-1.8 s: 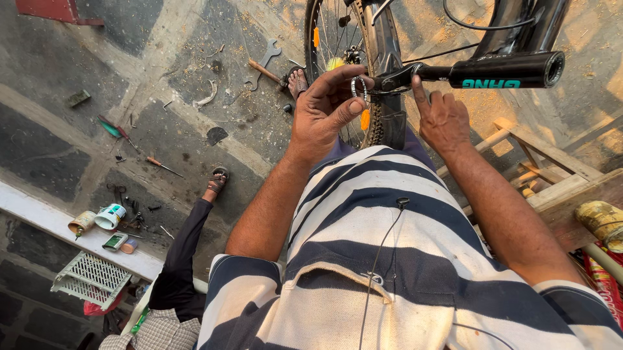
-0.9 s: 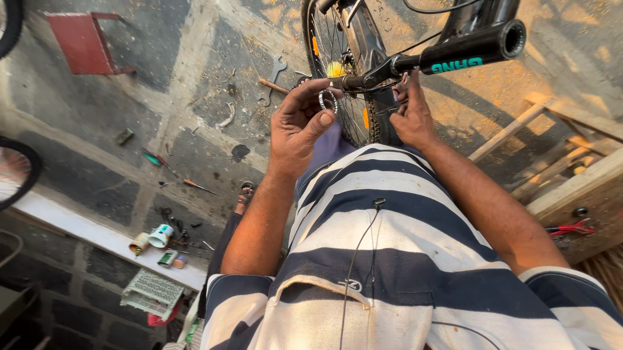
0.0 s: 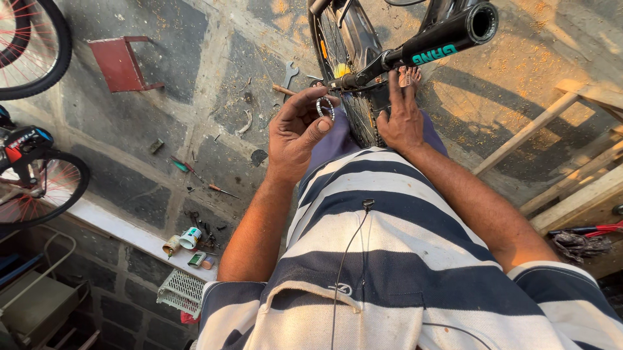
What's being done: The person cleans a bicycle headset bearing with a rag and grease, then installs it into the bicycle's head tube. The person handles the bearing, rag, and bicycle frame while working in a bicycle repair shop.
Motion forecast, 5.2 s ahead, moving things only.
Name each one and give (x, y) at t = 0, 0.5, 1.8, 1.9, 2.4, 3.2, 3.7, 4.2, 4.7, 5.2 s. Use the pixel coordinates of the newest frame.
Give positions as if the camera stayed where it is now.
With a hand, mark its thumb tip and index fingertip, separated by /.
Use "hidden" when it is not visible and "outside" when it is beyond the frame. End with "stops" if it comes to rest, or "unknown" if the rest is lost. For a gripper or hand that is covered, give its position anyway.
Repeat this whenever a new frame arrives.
silver caged ball bearing ring: (325, 109) (336, 110) (349, 110) (348, 110) (355, 109) (352, 105) (351, 103) (353, 102) (353, 102) (333, 99)
left hand: (328, 123)/(322, 92) (339, 124)/(333, 92) (352, 124)/(344, 92) (351, 124)/(343, 92) (357, 122)/(349, 91) (355, 118)/(348, 88) (355, 116)/(347, 86) (359, 115)/(350, 85) (358, 115)/(349, 84) (338, 114)/(331, 84)
right hand: (383, 111)/(395, 60) (390, 104)/(397, 63) (410, 69)/(403, 54) (413, 67)/(408, 53) (412, 76)/(402, 53) (397, 93)/(434, 30) (394, 89)/(413, 42) (387, 91)/(429, 32) (383, 88)/(423, 30) (397, 115)/(407, 70)

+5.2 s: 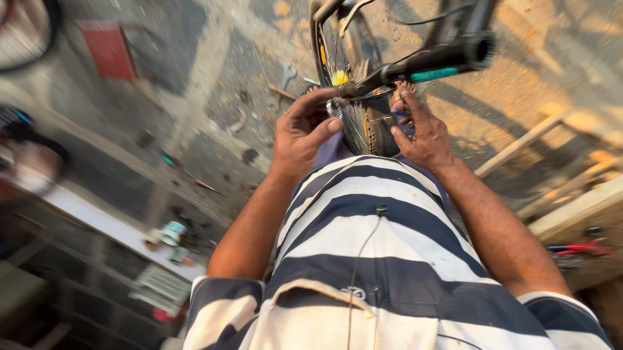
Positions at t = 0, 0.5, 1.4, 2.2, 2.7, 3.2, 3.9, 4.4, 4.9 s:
silver caged ball bearing ring: (334, 109) (278, 118) (272, 110) (280, 125) (278, 122) (277, 122) (281, 119) (277, 122) (268, 125)
left hand: (338, 124)/(333, 94) (282, 129)/(276, 106) (276, 122)/(269, 100) (285, 134)/(279, 115) (285, 130)/(277, 112) (284, 131)/(276, 112) (286, 129)/(279, 109) (282, 132)/(276, 111) (272, 135)/(266, 115)
right hand: (392, 127)/(405, 85) (397, 112)/(413, 55) (411, 121)/(404, 77) (399, 95)/(382, 60) (415, 70)/(396, 56) (416, 76)/(400, 57) (421, 94)/(424, 61) (396, 111)/(414, 56) (404, 114)/(411, 65)

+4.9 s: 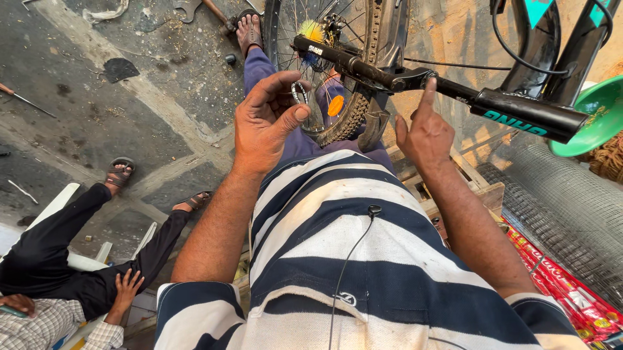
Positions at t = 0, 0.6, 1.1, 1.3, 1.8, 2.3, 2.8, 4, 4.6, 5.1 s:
right hand: (400, 117)/(441, 79) (404, 121)/(437, 82) (408, 126)/(432, 87) (409, 126)/(431, 89) (411, 123)/(426, 87) (400, 115)/(442, 73) (402, 122)/(430, 88) (404, 126)/(427, 92) (404, 115)/(442, 76) (395, 111)/(437, 69)

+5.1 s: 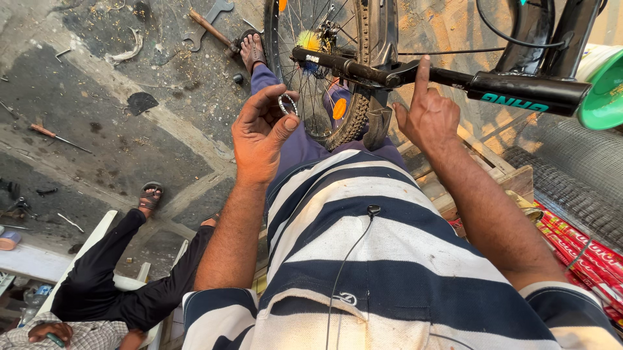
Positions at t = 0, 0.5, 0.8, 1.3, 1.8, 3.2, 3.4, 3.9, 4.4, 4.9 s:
silver caged ball bearing ring: (288, 105) (289, 104) (292, 99) (276, 107) (281, 101) (305, 103) (319, 102) (348, 112) (370, 78) (522, 83)
left hand: (295, 122)/(281, 90) (297, 120)/(282, 87) (299, 116)/(284, 85) (284, 123)/(270, 93) (290, 119)/(274, 86) (314, 123)/(298, 85) (325, 122)/(311, 83) (353, 130)/(344, 91) (369, 92)/(368, 54) (517, 110)/(527, 63)
right hand: (397, 107)/(433, 59) (391, 112)/(431, 62) (447, 89)/(484, 20) (428, 64)/outside (415, 60)/outside (412, 144)/(426, 107) (430, 117)/(462, 83) (417, 100)/(456, 59) (427, 106)/(438, 80) (548, 152)/outside

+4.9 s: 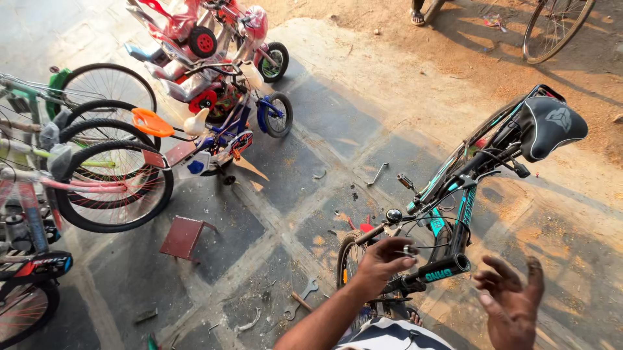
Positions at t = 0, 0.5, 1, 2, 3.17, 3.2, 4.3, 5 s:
silver caged ball bearing ring: (409, 251) (447, 262) (456, 262) (453, 262) (458, 264) (458, 264) (457, 261) (449, 255)
left hand: (410, 261)/(410, 244) (443, 275)/(451, 253) (451, 275)/(460, 251) (448, 276)/(456, 250) (461, 286)/(458, 237) (461, 286)/(458, 236) (461, 283)/(460, 231) (452, 274)/(448, 222)
right hand: (484, 297)/(531, 260) (511, 342)/(511, 251) (453, 342)/(492, 269) (462, 344)/(464, 264) (527, 325)/(471, 262) (523, 324)/(470, 262) (558, 317)/(499, 257) (446, 325)/(469, 263)

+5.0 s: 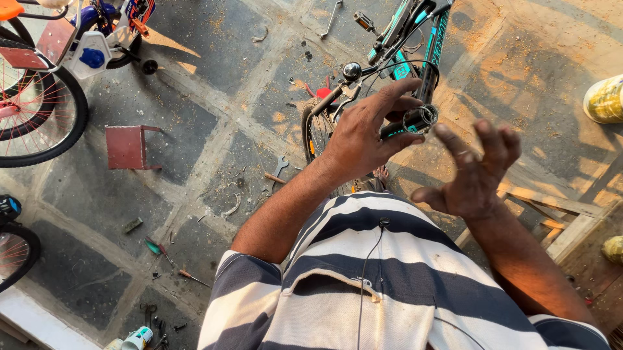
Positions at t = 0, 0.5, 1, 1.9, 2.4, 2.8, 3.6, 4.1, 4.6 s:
silver caged ball bearing ring: (418, 121) (422, 122) (423, 135) (416, 129) (410, 127) (417, 123) (411, 127) (415, 125) (421, 132)
left hand: (421, 142)/(418, 77) (422, 146)/(409, 90) (425, 161)/(433, 109) (416, 150)/(425, 107) (411, 150)/(419, 108) (416, 141)/(421, 107) (407, 149)/(415, 108) (412, 144)/(417, 105) (418, 158)/(427, 112)
right hand: (413, 197)/(441, 125) (448, 143)/(484, 93) (443, 145)/(482, 76) (438, 143)/(500, 91) (424, 150)/(471, 101) (435, 151)/(425, 125) (422, 187)/(431, 148) (449, 187)/(449, 133) (425, 177)/(472, 127)

